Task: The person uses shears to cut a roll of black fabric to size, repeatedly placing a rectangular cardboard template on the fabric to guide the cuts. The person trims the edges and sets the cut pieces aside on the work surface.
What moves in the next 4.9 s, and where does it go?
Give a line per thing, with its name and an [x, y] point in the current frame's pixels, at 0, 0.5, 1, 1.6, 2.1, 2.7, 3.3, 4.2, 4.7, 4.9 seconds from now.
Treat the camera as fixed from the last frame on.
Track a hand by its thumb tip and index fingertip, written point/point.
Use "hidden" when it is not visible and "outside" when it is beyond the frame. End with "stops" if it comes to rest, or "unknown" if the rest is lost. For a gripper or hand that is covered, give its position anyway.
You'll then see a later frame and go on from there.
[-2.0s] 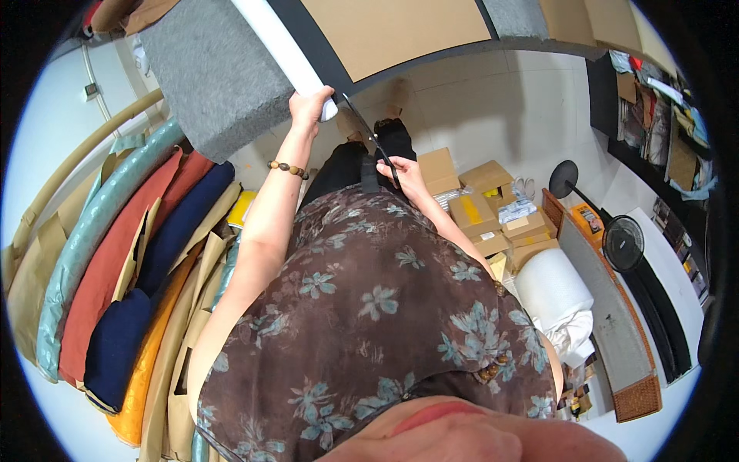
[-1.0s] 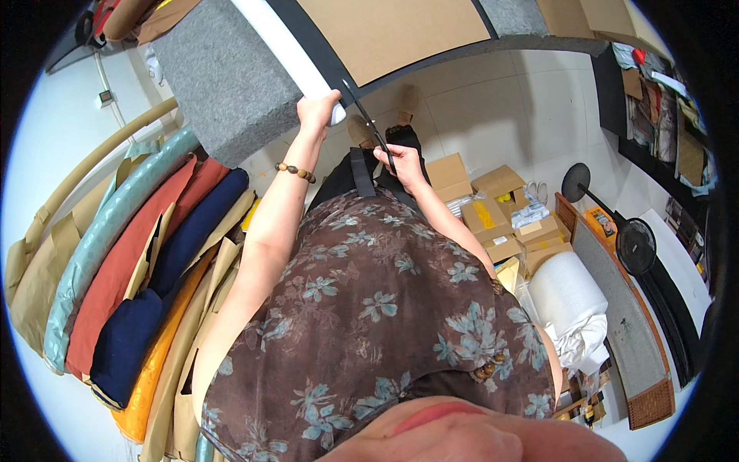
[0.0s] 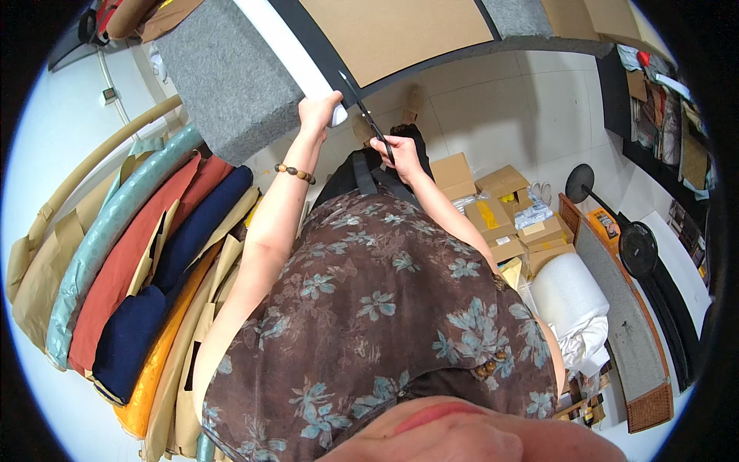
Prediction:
black-handled shears: [366, 114] [352, 88] [329, 55] [319, 30] [323, 29] outside outside outside stops
roll of black fabric with white backing: [293, 53] [292, 50] [285, 42] [287, 31] [289, 27] [290, 4] [284, 9] [273, 16] [269, 9] [270, 22]
rectangular cardboard template: [396, 30] [396, 30] [396, 30] [396, 30] [396, 30] [396, 30] [396, 30] [381, 55] [443, 10] outside
black fabric rectangle with white backing: hidden hidden hidden [427, 62] [427, 62] [427, 62] [427, 62] [399, 102] outside hidden
left hand: [340, 96]/[332, 97] [339, 96]/[334, 97] [340, 97]/[333, 98] [347, 98]/[340, 98] [348, 99]/[341, 98] [346, 102]/[337, 101] [340, 110]/[329, 108] [310, 107]/[289, 117] [319, 115]/[297, 123] [319, 111]/[298, 118]
right hand: [373, 142]/[373, 146] [356, 112]/[358, 119] [333, 76]/[341, 85] [323, 50]/[329, 59] [328, 51]/[335, 60] outside outside [435, 31]/[449, 31] [519, 39]/[518, 14] unknown

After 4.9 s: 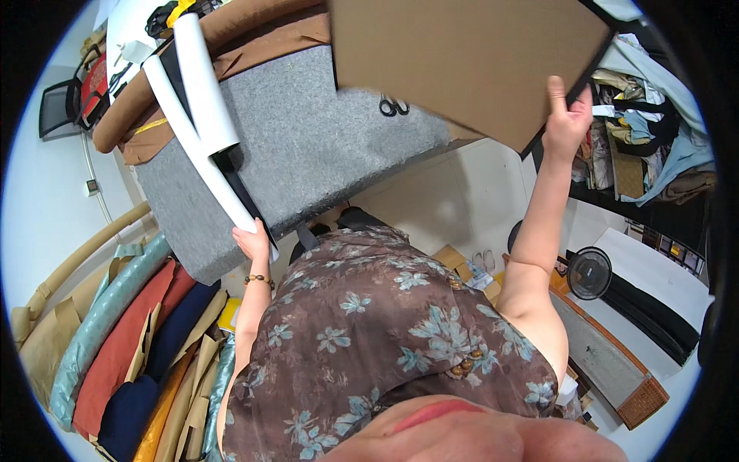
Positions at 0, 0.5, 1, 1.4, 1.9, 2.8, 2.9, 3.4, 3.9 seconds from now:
roll of black fabric with white backing: [202, 133] [212, 135] [218, 116] [210, 125] [227, 108] [227, 129] [223, 123] [237, 80] [244, 52]
rectangular cardboard template: [468, 58] [512, 39] [502, 27] stops
black fabric rectangle with white backing: [566, 104] [487, 51] [474, 33] stops
left hand: [257, 218]/[239, 227] [262, 212]/[240, 219] [253, 177]/[221, 177] [233, 188]/[207, 196] [204, 199]/[185, 208] [239, 165]/[232, 156] [251, 126]/[245, 123] [314, 45]/[315, 27] [338, 65]/[335, 43]
right hand: [555, 75]/[560, 66] [561, 97]/[553, 104] [237, 128]/[254, 98] [241, 86]/[231, 65] [296, 85]/[285, 67] [349, 148]/[349, 131] [346, 146]/[346, 129] [341, 156]/[337, 136] [430, 112]/[430, 106]

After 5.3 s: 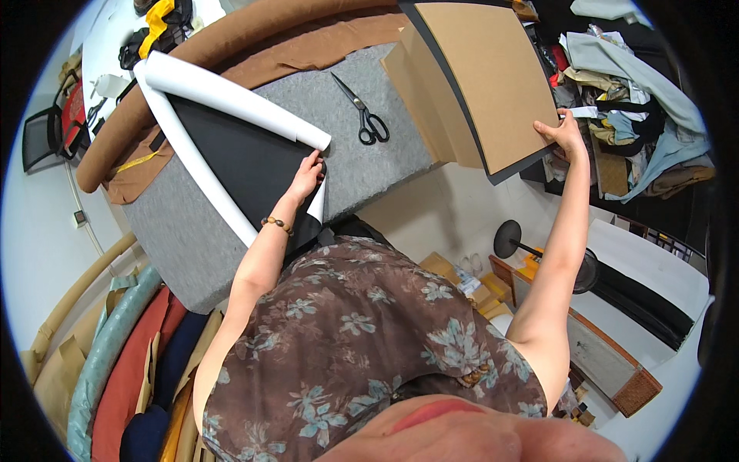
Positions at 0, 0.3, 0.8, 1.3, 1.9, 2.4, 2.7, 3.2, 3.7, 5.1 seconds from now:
roll of black fabric with white backing: [233, 150] [239, 143] [235, 142] [242, 148] [254, 156] [262, 158] [279, 207] [292, 224] [254, 150] [217, 141]
rectangular cardboard template: [491, 83] [498, 84] [494, 81] [518, 77] [496, 63] [387, 54] [304, 133] [259, 154] [468, 45] [272, 214]
black fabric rectangle with white backing: [458, 92] [465, 95] [458, 92] [465, 93] [438, 96] [388, 129] [380, 183] [361, 158] [332, 169] [392, 98]
left hand: [320, 165]/[318, 146] [331, 161]/[316, 129] [323, 160]/[309, 133] [321, 161]/[310, 135] [322, 180]/[321, 169] [339, 201]/[328, 176] [349, 200]/[339, 179] [351, 198]/[341, 176] [353, 176]/[346, 157] [243, 247]/[233, 232]
right hand: [534, 125]/[557, 111] [542, 121]/[561, 111] [542, 124]/[553, 108] [591, 110]/[592, 106] [588, 93]/[584, 89] [456, 43]/[464, 37] [388, 45]/[387, 44] [337, 29]/[330, 30] [504, 34]/[489, 27] [285, 127]/[281, 138]

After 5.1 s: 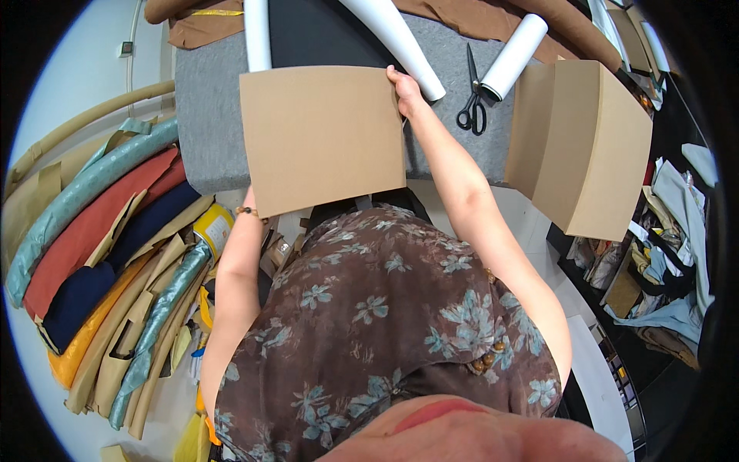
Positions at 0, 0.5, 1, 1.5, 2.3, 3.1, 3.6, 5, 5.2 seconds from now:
roll of black fabric with white backing: [318, 40] [325, 36] [348, 46] [350, 46] [349, 53] [375, 44] [373, 49] [353, 59] [353, 59]
rectangular cardboard template: [327, 135] [355, 111] [369, 120] [368, 121] [379, 124] [379, 125] [371, 125] stops
left hand: [284, 150]/[283, 131] [278, 138]/[271, 117] [312, 133]/[296, 124] [301, 126]/[301, 127] [319, 133]/[307, 136] [317, 141]/[303, 144] [308, 143]/[294, 147] [314, 130]/[326, 107] [381, 96]/[389, 83]
right hand: [388, 65]/[378, 73] [418, 62]/[420, 71] [420, 148]/[435, 153] [431, 190]/[435, 178] [436, 173]/[437, 174] [474, 76]/[496, 64] [475, 59]/[477, 44] [436, 79]/[436, 72] [432, 78]/[433, 71]

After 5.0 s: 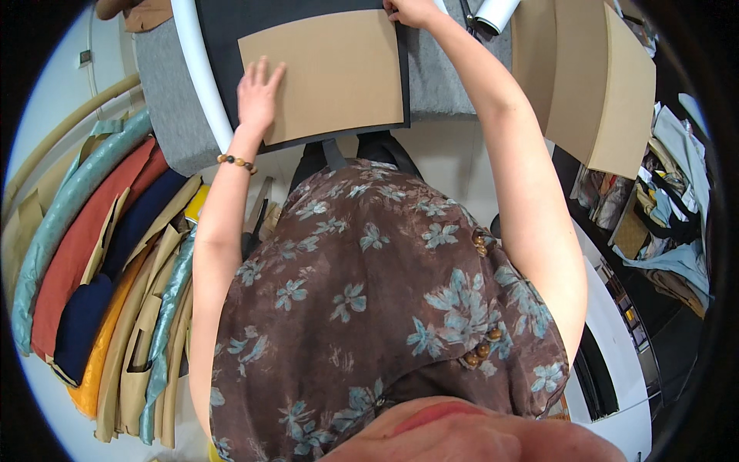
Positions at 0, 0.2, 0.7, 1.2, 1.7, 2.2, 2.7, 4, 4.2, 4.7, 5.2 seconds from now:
black-handled shears: [470, 23] [470, 23] [434, 7] [445, 44] [395, 1] outside outside [344, 5] [369, 4] stops
roll of black fabric with white backing: [289, 12] [289, 12] outside outside outside outside [204, 4] [279, 3] outside outside outside
rectangular cardboard template: [327, 75] [323, 72] [277, 91] stops
left hand: [271, 89]/[279, 64] [335, 42]/[342, 28] outside outside outside outside outside outside outside [340, 22]/[318, 16] [278, 99]/[259, 109]
right hand: [394, 16]/[393, 10] [389, 16]/[389, 9] [433, 50]/[443, 41] [446, 89]/[460, 88] [439, 48]/[453, 51] [438, 25]/[447, 24] [440, 18]/[446, 18] [446, 25]/[442, 18] [446, 16]/[437, 0] [439, 6]/[447, 2] [433, 4]/[437, 2]

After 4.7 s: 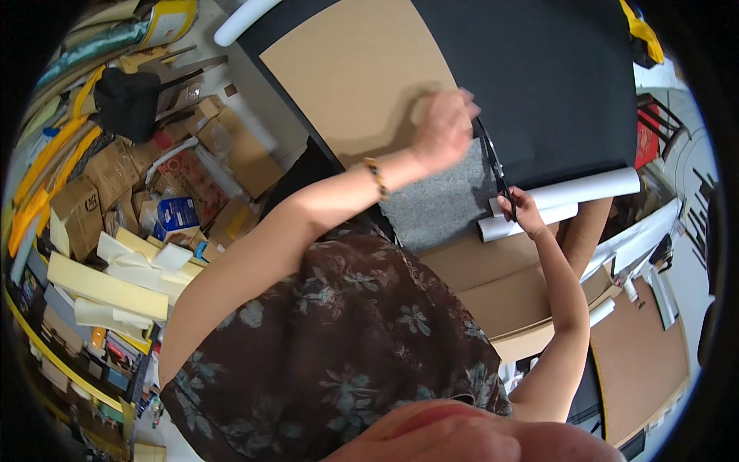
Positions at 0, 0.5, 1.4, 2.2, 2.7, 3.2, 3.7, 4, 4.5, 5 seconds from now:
black-handled shears: [495, 165] [498, 162] [499, 159] [497, 158] [494, 155] [487, 145] [479, 120] [475, 106] [464, 79] [449, 46]
roll of black fabric with white backing: [514, 75] [514, 75] [519, 79] [532, 81] stops
left hand: [469, 133]/[474, 112] [360, 84]/[342, 66] [262, 45]/[262, 42] [420, 102]/[418, 69] [425, 113]/[420, 72] unknown
right hand: [499, 197]/[505, 201] [499, 191]/[502, 192] [499, 188]/[501, 188] [502, 187]/[500, 187] [498, 184]/[496, 187] [491, 173]/[488, 173] [484, 148]/[481, 152] [481, 133]/[478, 140] [471, 105]/[467, 109] [455, 71]/[453, 80]

